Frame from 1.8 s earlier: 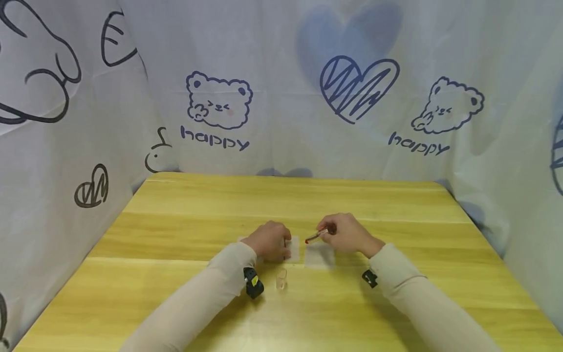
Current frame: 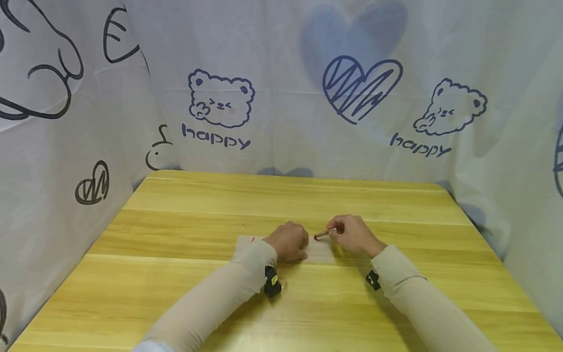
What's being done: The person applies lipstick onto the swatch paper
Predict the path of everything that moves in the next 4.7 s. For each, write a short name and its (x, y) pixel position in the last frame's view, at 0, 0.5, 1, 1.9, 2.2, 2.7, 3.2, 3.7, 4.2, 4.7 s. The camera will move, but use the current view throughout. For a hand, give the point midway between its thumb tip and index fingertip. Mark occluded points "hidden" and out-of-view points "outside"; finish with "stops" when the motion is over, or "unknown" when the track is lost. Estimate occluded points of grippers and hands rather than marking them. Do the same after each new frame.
silver tube of red lipstick: (327, 233) (328, 234) (328, 237) (328, 242) (328, 244) (329, 248) (329, 251) (329, 248) (325, 241) (306, 235)
left hand: (304, 248) (303, 248) (303, 248) (303, 249) (303, 249) (304, 247) (304, 247) (304, 247) (301, 235) (294, 233)
right hand: (324, 229) (324, 230) (325, 232) (325, 237) (325, 239) (325, 243) (325, 245) (326, 243) (323, 236) (310, 232)

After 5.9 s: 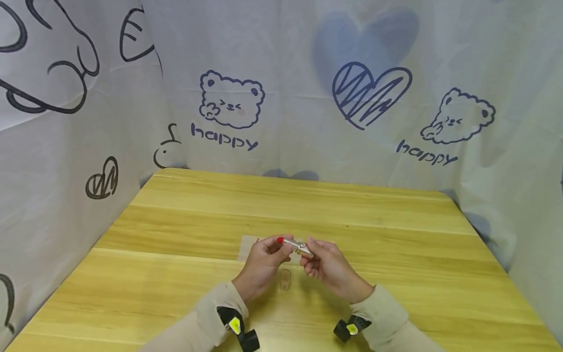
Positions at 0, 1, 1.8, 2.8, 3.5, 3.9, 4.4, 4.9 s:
silver tube of red lipstick: (298, 247) (296, 248) (298, 249) (318, 251) (315, 261) (313, 261) (307, 264) (302, 265)
clear lipstick cap: (284, 280) (284, 280) (284, 280) (284, 280) (285, 278) (281, 269) (280, 265) (284, 264)
left hand: (291, 238) (287, 240) (287, 242) (285, 265) (285, 275) (282, 268) (284, 262) (291, 264)
right hand: (301, 241) (294, 245) (294, 247) (314, 249) (312, 258) (311, 258) (305, 261) (302, 260)

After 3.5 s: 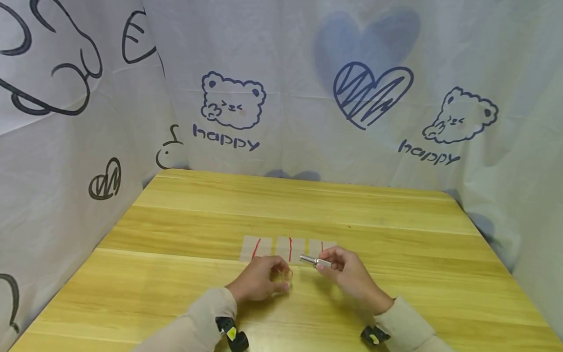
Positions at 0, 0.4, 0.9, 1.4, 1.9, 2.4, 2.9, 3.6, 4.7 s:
silver tube of red lipstick: (317, 261) (315, 261) (308, 264) (303, 265) (302, 265) (302, 265) (306, 263) (337, 235) (352, 252)
clear lipstick cap: (287, 278) (282, 269) (281, 265) (286, 264) (287, 265) (289, 264) (292, 257) (332, 225) (352, 243)
left hand: (287, 275) (283, 268) (285, 262) (293, 264) (294, 264) (296, 263) (297, 253) (263, 239) (248, 259)
right hand: (314, 258) (312, 258) (306, 261) (303, 260) (303, 258) (302, 259) (303, 262) (330, 237) (343, 252)

